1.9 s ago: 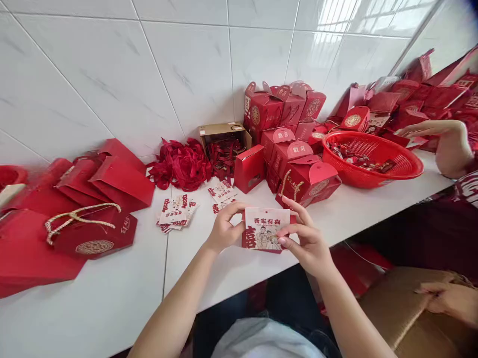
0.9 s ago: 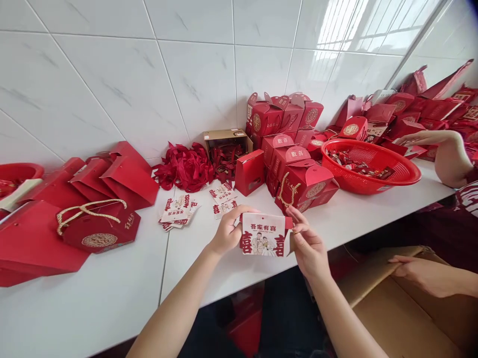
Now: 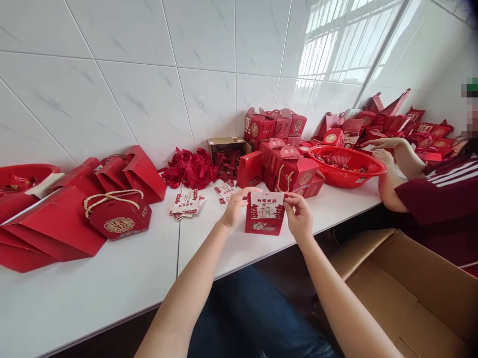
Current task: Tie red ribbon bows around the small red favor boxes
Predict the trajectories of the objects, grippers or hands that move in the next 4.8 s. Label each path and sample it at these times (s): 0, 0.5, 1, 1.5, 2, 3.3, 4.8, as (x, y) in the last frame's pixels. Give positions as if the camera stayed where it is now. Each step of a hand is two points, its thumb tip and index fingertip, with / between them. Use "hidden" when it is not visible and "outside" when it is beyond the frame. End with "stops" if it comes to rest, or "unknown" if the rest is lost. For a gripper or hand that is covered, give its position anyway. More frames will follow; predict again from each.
small red favor box: (264, 216) (265, 211) (267, 211) (268, 210) (271, 210) (251, 239) (247, 238)
white printed wedding card: (267, 207) (266, 204) (268, 205) (269, 205) (269, 205) (258, 234) (248, 234)
gold ribbon strap: (292, 218) (284, 208) hidden hidden hidden (244, 236) (235, 235)
left hand: (250, 201)/(262, 195) (264, 198)/(256, 191) (269, 199)/(262, 200) (266, 199)/(261, 199) (275, 211)/(257, 194) (222, 248)/(227, 253) (234, 226)/(237, 220)
right hand: (285, 202)/(286, 203) (283, 200)/(283, 200) (272, 203)/(272, 198) (272, 203)/(270, 200) (270, 197)/(276, 200) (264, 227)/(268, 225) (254, 241)/(253, 239)

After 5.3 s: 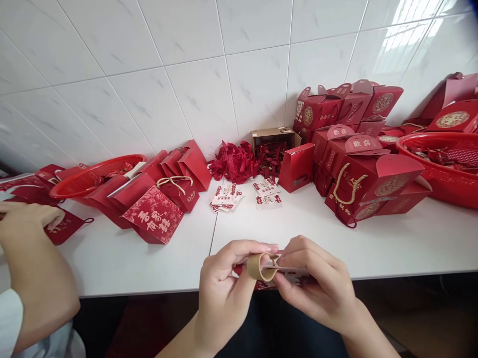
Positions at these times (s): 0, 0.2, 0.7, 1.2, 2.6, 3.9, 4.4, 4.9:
small red favor box: (267, 273) (268, 275) (274, 280) (283, 279) (290, 298) (321, 204) stops
white printed wedding card: (280, 267) (282, 271) (285, 275) (293, 272) (296, 291) (326, 196) stops
gold ribbon strap: (259, 267) (262, 273) (273, 284) (283, 273) (292, 283) (330, 171) stops
small red favor box: (297, 167) (297, 167) (297, 167) (297, 167) (297, 167) (296, 128) (262, 188) (269, 194)
left hand: (266, 258)/(272, 253) (268, 265)/(275, 255) (270, 279)/(277, 265) (271, 267)/(271, 256) (283, 261)/(280, 255) (286, 139)/(281, 129) (235, 223)/(252, 216) (257, 234)/(268, 219)
right hand: (280, 273)/(280, 274) (280, 271)/(280, 274) (286, 274)/(283, 265) (286, 269)/(280, 260) (303, 261)/(288, 263) (317, 227)/(349, 219) (289, 241)/(290, 212) (284, 233)/(282, 211)

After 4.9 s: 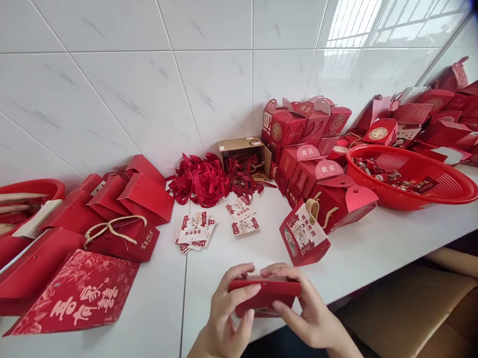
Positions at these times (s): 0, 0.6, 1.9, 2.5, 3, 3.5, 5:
small red favor box: (264, 295) (270, 306) (273, 315) (266, 305) (272, 273) (270, 268) (265, 296)
white printed wedding card: (245, 226) (246, 232) (270, 288) (266, 293) (269, 274) (269, 269) (266, 289)
red ribbon strap: hidden hidden hidden hidden hidden (251, 174) outside
left hand: (246, 314)/(258, 293) (232, 230)/(237, 228) (263, 292)/(255, 275) (248, 296)/(245, 268) (254, 184)/(252, 183) (256, 173)/(255, 175) outside/(224, 339)
right hand: (278, 305)/(272, 277) (287, 284)/(283, 287) (279, 291)/(277, 284) (270, 286)/(275, 289) (279, 271)/(285, 272) (278, 269)/(284, 267) outside

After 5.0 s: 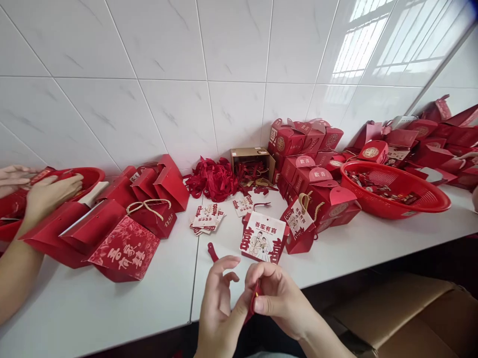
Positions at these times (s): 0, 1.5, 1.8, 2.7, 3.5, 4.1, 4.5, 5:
small red favor box: (263, 241) (266, 240) (269, 242) (267, 241) (267, 241) (266, 242) (268, 249) (269, 253)
white printed wedding card: (264, 237) (266, 236) (269, 240) (267, 241) (267, 235) (267, 234) (269, 241) (271, 248)
red ribbon strap: (254, 298) (310, 254) (305, 251) (293, 245) (297, 249) (281, 238) (278, 239) (276, 248)
left hand: (248, 287)/(235, 265) (247, 217)/(257, 203) (254, 228)/(257, 212) (250, 230)/(258, 217) (261, 228)/(259, 224) (263, 229)/(261, 225) (264, 236)/(263, 234) (262, 247)/(264, 245)
right hand: (253, 312)/(254, 288) (304, 258)/(312, 255) (299, 253)/(305, 255) (289, 236)/(292, 238) (295, 244)/(298, 248) (270, 240)/(273, 240) (269, 241)/(273, 241) (274, 248)/(271, 253)

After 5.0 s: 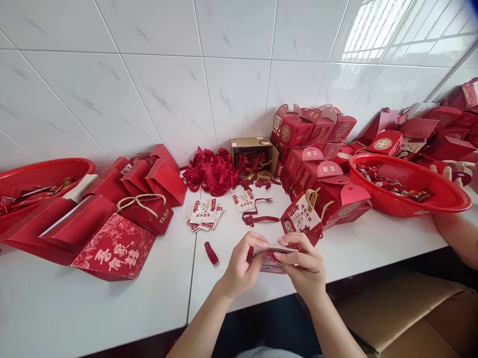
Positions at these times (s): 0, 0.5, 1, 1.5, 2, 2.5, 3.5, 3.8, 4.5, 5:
small red favor box: (272, 260) (273, 255) (270, 250) (275, 274) (272, 292) (284, 286) (274, 303) (272, 306) (253, 290) (255, 281)
white printed wedding card: (273, 254) (273, 248) (273, 245) (276, 271) (281, 287) (288, 282) (279, 296) (281, 300) (260, 289) (259, 274)
red ribbon strap: (280, 255) (280, 235) (283, 236) (250, 263) (265, 274) (271, 280) (261, 294) (265, 318) (245, 320) (252, 258)
left hand: (263, 251)/(266, 250) (271, 253)/(261, 241) (288, 252)/(290, 248) (246, 256)/(250, 258) (270, 256)/(265, 253) (264, 271)/(278, 265) (261, 294)/(267, 282) (262, 307)/(275, 302) (255, 308)/(269, 304) (230, 268)/(223, 244)
right hand: (277, 253)/(274, 260) (273, 235)/(283, 242) (271, 229)/(290, 241) (274, 254)/(287, 259) (273, 286)/(287, 294) (274, 287)/(285, 293) (268, 292)/(272, 278) (271, 309)/(268, 290) (267, 300)/(277, 309) (272, 279)/(270, 262)

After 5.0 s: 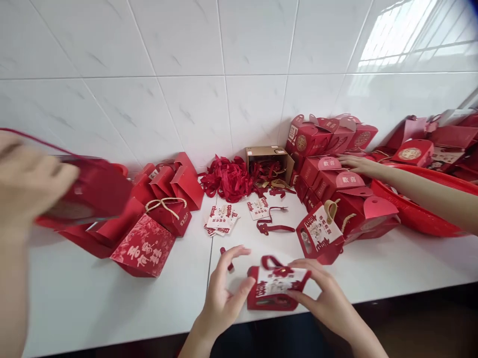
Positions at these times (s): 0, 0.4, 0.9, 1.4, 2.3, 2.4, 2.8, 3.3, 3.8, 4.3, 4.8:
small red favor box: (276, 288) (299, 231) (294, 228) stops
white printed wedding card: (280, 281) (302, 222) (296, 217) stops
red ribbon strap: (273, 265) (307, 206) (304, 202) stops
red ribbon strap: (226, 259) (226, 259) (226, 259) (226, 259) (277, 275) (280, 280) (263, 299) (263, 296) (265, 295) (265, 331) outside
red floral favor box: (144, 247) (144, 247) (144, 247) (144, 247) (233, 251) stops
stack of white printed cards: (221, 220) (221, 220) (226, 219) (237, 217) stops
left hand: (250, 273)/(243, 248) (194, 253)/(189, 248) (221, 223)/(215, 223) (209, 240)/(205, 235) (226, 258)/(208, 239) (236, 272)/(233, 254) (253, 284)/(255, 282) (264, 311)/(252, 309) (252, 302)/(258, 297) (260, 325)/(263, 325) (261, 349)/(265, 344)
right hand: (291, 289)/(289, 271) (299, 243)/(315, 236) (274, 279)/(273, 268) (240, 278)/(240, 262) (290, 274)/(288, 280) (295, 279)/(293, 287) (270, 287)/(264, 293) (256, 323)/(255, 303) (268, 314)/(264, 315) (265, 337)/(262, 334) outside/(266, 349)

